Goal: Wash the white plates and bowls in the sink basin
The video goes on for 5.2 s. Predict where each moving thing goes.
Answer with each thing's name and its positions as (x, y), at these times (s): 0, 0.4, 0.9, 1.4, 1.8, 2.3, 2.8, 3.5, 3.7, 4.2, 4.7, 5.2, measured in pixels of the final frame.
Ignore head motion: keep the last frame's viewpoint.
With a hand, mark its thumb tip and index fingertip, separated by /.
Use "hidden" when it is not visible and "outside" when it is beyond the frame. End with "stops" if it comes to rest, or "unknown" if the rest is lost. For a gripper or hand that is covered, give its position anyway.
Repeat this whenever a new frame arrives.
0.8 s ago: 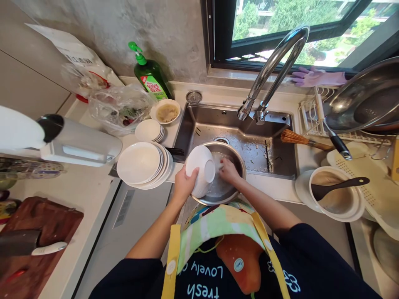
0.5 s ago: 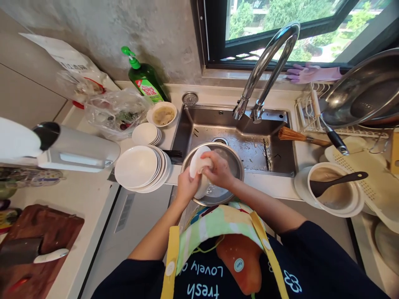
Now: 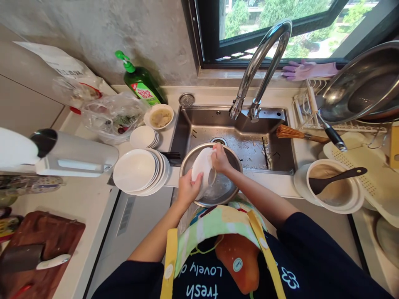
small white dishcloth: (213, 152) (194, 170) (214, 154) (214, 180) (220, 161) (219, 168) (205, 160) (217, 162) (204, 156) (219, 161) (215, 184) (219, 159)
left hand: (203, 174)/(200, 174) (200, 178)/(198, 179) (197, 172)/(197, 169) (187, 171)/(187, 167) (192, 172)/(193, 170) (194, 169)/(192, 168) (197, 172)/(195, 175) (198, 173)/(196, 171) (199, 172)/(197, 171) (198, 172)/(198, 171) (187, 172)/(187, 167) (197, 168)/(197, 168)
right hand: (214, 153)/(212, 151) (197, 168)/(190, 163) (216, 154)/(213, 151) (220, 170)/(219, 168) (219, 159)/(219, 158) (217, 172)/(214, 166) (205, 164)/(200, 160) (217, 158)/(215, 155) (204, 161)/(199, 157) (219, 158)/(217, 155) (222, 168)/(217, 166) (219, 156)/(216, 155)

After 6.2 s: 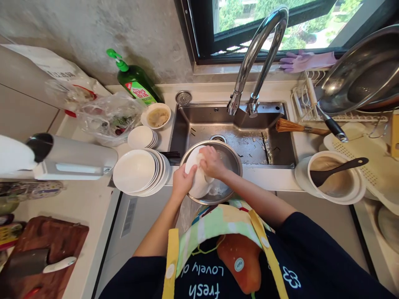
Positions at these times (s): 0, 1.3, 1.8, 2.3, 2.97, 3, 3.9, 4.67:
small white dishcloth: (200, 158) (192, 165) (209, 147) (222, 161) (216, 159) (215, 159) (206, 171) (216, 158)
left hand: (197, 167)/(196, 168) (199, 175)/(195, 179) (202, 168)/(202, 166) (193, 167)/(193, 162) (193, 166)/(194, 165) (193, 166)/(194, 164) (191, 166)/(190, 165) (192, 168)/(190, 168)
right hand: (204, 160)/(199, 156) (197, 170)/(185, 162) (212, 149)/(207, 143) (221, 161)/(219, 158) (216, 159)/(215, 157) (216, 160)/(214, 157) (205, 175)/(202, 172) (216, 163)/(213, 161)

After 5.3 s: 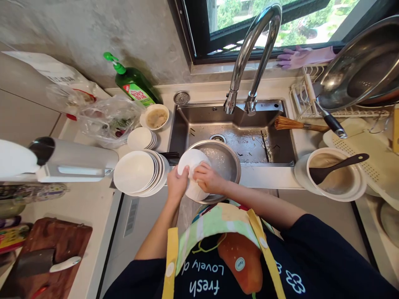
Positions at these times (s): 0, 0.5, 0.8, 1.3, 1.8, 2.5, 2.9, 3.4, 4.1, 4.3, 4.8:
small white dishcloth: (197, 177) (209, 178) (217, 163) (200, 165) (206, 167) (212, 156) (196, 160) (210, 163) (212, 157) (204, 158) (203, 182)
right hand: (199, 180)/(194, 182) (209, 184)/(210, 183) (216, 167)/(212, 162) (200, 167)/(195, 163) (207, 169)/(207, 164) (213, 158)/(210, 156) (198, 159)/(194, 160) (212, 158)/(208, 160) (214, 159)/(210, 156) (206, 161)/(201, 158) (206, 187)/(205, 190)

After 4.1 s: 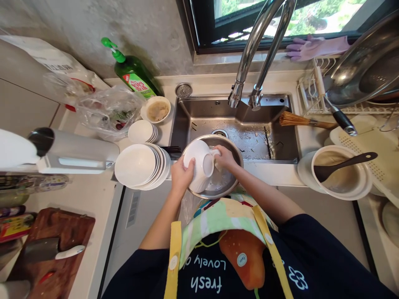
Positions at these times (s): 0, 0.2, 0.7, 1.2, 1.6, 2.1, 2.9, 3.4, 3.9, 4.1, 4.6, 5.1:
white ceramic bowl: (199, 165) (198, 166) (196, 167) (197, 168) (197, 167) (196, 167) (197, 163) (194, 166) (198, 163) (208, 161) (204, 168) (202, 165)
small white dishcloth: (214, 153) (207, 153) (205, 177) (220, 160) (207, 147) (208, 151) (214, 160) (203, 165) (218, 164) (228, 149) (214, 159) (214, 163)
left hand: (194, 159)/(192, 159) (195, 159)/(192, 158) (190, 160)/(189, 159) (191, 162)/(188, 160) (191, 162)/(189, 160) (191, 162)/(189, 160) (189, 162)/(188, 163) (188, 162)/(187, 162) (195, 161)/(193, 160) (205, 169)/(203, 172) (199, 181)/(206, 181) (200, 181)/(180, 161)
right hand: (216, 155)/(212, 151) (209, 156)/(203, 153) (208, 182)/(207, 186) (220, 162)/(216, 159) (210, 151)/(205, 143) (212, 157)/(206, 147) (218, 165)/(216, 158) (204, 167)/(198, 163) (220, 166)/(215, 163) (231, 152)/(228, 150) (218, 162)/(212, 159) (218, 165)/(211, 164)

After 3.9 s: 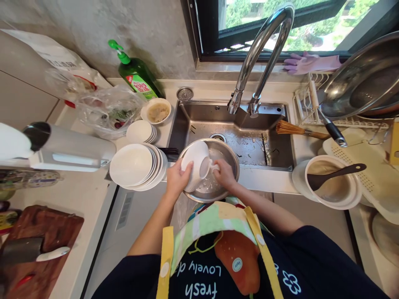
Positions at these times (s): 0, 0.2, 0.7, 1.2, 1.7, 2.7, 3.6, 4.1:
white ceramic bowl: (195, 165) (205, 164) (201, 170) (199, 167) (201, 172) (210, 169) (211, 170) (206, 171)
small white dishcloth: (214, 168) (226, 154) (211, 162) (211, 166) (211, 172) (192, 165) (200, 171) (214, 160)
left hand: (192, 163)/(190, 162) (202, 172)/(199, 174) (194, 184)/(202, 184) (196, 184)/(178, 163) (188, 172)/(187, 164) (188, 168)/(198, 165) (193, 169)/(197, 167) (187, 169)/(195, 166)
right hand: (216, 169)/(212, 167) (229, 157)/(225, 154) (215, 165)/(209, 163) (215, 169)/(208, 167) (215, 176)/(210, 174) (197, 169)/(190, 160) (203, 175)/(196, 167) (214, 164)/(213, 160)

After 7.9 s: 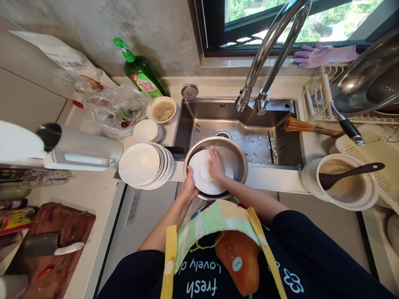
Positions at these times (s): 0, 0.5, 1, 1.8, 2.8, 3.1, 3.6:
small white dishcloth: (212, 155) (200, 177) (217, 157) (222, 160) (212, 181) (220, 175) (219, 156)
left hand: (190, 165)/(202, 163) (189, 168)/(202, 166) (192, 167)/(200, 165) (193, 168)/(199, 167) (197, 169)/(197, 167) (204, 171)/(197, 165) (204, 169)/(195, 168)
right hand: (211, 160)/(210, 152) (203, 180)/(195, 174) (218, 165)/(212, 160) (222, 168)/(220, 163) (213, 183)/(211, 179) (220, 178)/(220, 173) (218, 159)/(217, 155)

